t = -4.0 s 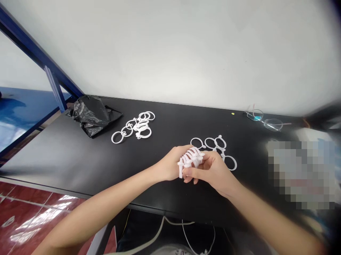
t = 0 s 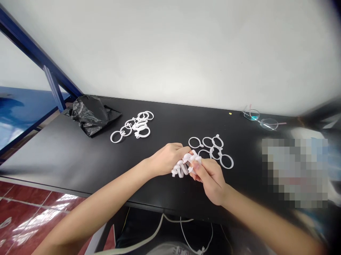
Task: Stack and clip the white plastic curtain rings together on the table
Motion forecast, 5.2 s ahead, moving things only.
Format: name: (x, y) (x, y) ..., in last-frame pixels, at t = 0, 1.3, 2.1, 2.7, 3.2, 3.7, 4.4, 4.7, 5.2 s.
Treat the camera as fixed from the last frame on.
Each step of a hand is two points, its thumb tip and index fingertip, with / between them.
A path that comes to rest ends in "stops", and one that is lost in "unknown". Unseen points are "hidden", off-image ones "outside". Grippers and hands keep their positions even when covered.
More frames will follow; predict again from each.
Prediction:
bunch of white curtain rings: (186, 164) (186, 164) (190, 160) (189, 160) (193, 152) (195, 150) (200, 149) (202, 145) (195, 152)
left hand: (190, 158)/(183, 163) (192, 158)/(191, 158) (192, 153)/(185, 160) (190, 157)/(186, 160) (192, 149)/(196, 139) (185, 145)/(184, 146) (187, 147)/(177, 157) (191, 145)/(179, 153) (189, 150)/(191, 140)
right hand: (195, 162)/(198, 183) (201, 157)/(199, 179) (203, 156)/(204, 177) (200, 159)/(201, 180) (196, 154)/(193, 161) (188, 154)/(194, 163) (196, 150)/(195, 166) (202, 145)/(196, 161) (180, 163)/(185, 165)

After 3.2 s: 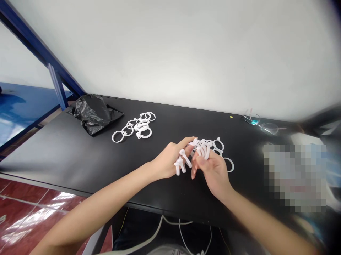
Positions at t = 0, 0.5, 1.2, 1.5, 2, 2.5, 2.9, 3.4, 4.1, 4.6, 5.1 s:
bunch of white curtain rings: (194, 154) (196, 152) (201, 151) (204, 148) (196, 154) (200, 151) (201, 152) (200, 153) (202, 151) (214, 141) (150, 113)
left hand: (193, 151)/(197, 141) (186, 147)/(186, 148) (189, 149)/(178, 159) (193, 147)/(181, 155) (190, 152)/(193, 142) (186, 149)/(178, 156) (190, 148)/(177, 157) (187, 145)/(191, 143) (188, 150)/(180, 158) (194, 154)/(182, 155) (195, 161)/(190, 158)
right hand: (198, 156)/(195, 163) (190, 156)/(195, 165) (198, 153)/(196, 168) (204, 147)/(198, 163) (182, 165)/(186, 167) (192, 152)/(191, 167) (197, 152)/(195, 168) (187, 159)/(186, 165) (194, 152)/(195, 167) (209, 141)/(206, 156) (144, 122)/(152, 125)

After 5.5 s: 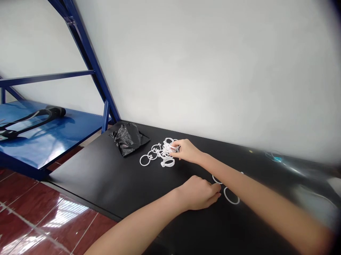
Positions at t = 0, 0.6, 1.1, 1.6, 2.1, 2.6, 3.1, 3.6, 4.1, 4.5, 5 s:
bunch of white curtain rings: (228, 191) (228, 191) (255, 194) (284, 205) (267, 210) (260, 201) (251, 194) (242, 194) (240, 198) stops
left hand: (218, 194)/(213, 191) (188, 162)/(183, 163) (231, 194)/(222, 182) (217, 169)/(224, 173) (224, 173)/(227, 174) (216, 179)/(217, 181) (206, 182)/(212, 186) (218, 188)/(220, 196) (233, 201)/(232, 192) (232, 204)/(228, 195) (234, 203)/(230, 188)
right hand: (171, 155)/(174, 153) (217, 151)/(216, 150) (246, 193)/(241, 188) (255, 195)/(253, 197) (255, 207)/(253, 207) (245, 197)/(241, 196) (236, 186)/(234, 189) (235, 192)/(233, 193) (231, 202)/(231, 199) (231, 202)/(233, 198) (236, 197)/(235, 197)

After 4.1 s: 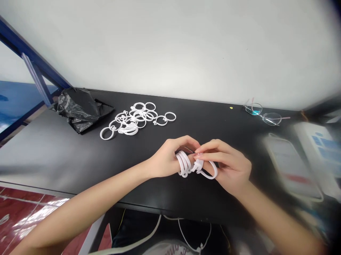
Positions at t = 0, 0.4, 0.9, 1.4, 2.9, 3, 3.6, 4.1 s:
bunch of white curtain rings: (193, 165) (192, 164) (190, 164) (187, 157) (182, 162) (182, 161) (179, 158) (180, 159)
left hand: (200, 160)/(201, 151) (200, 163)/(197, 154) (202, 162)/(199, 148) (191, 157)/(195, 150) (193, 146)/(203, 139) (193, 147)/(203, 140) (194, 141)/(205, 139) (201, 155)/(219, 152)
right hand: (199, 161)/(195, 160) (199, 161)/(199, 159) (205, 155)/(201, 158) (195, 163)/(198, 154) (190, 164)/(191, 163) (189, 164)/(191, 165) (191, 175)/(187, 161) (185, 171)/(186, 171)

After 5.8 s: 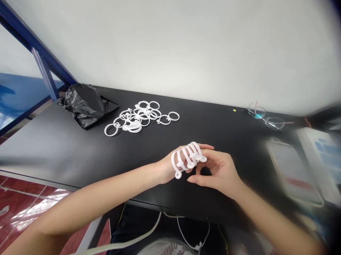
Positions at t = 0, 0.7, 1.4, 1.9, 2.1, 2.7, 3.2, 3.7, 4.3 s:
bunch of white curtain rings: (187, 158) (191, 163) (187, 157) (190, 158) (191, 157) (191, 162) (191, 166) (192, 163) (192, 166)
left hand: (205, 160)/(213, 150) (208, 172)/(213, 149) (204, 154)/(211, 145) (204, 155)/(210, 145) (204, 157)/(210, 146) (194, 165)/(207, 149) (196, 171)/(209, 159) (199, 171)/(211, 155) (191, 168)/(204, 155)
right hand: (187, 180)/(188, 167) (189, 171)/(186, 174) (179, 180)/(182, 165) (180, 175)/(184, 165) (182, 172)/(185, 168) (185, 181)/(183, 173) (197, 163)/(189, 179) (191, 173)/(185, 180) (185, 166)/(184, 183)

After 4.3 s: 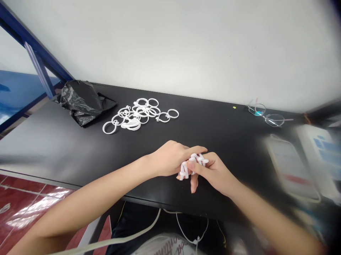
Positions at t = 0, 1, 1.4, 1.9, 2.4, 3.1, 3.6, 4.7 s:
bunch of white curtain rings: (192, 164) (193, 164) (192, 165) (194, 164) (193, 162) (192, 161) (189, 159) (191, 157)
left hand: (191, 165)/(204, 152) (192, 165)/(207, 152) (191, 166)/(205, 154) (195, 163)/(208, 150) (191, 163)/(197, 153) (192, 164)/(201, 156) (193, 155)/(199, 148) (197, 158)/(196, 157)
right hand: (184, 163)/(184, 181) (188, 163)/(184, 178) (187, 159)/(185, 179) (197, 151)/(183, 178) (182, 175)/(184, 178) (186, 165)/(186, 180) (192, 161)/(194, 167) (197, 163)/(198, 175)

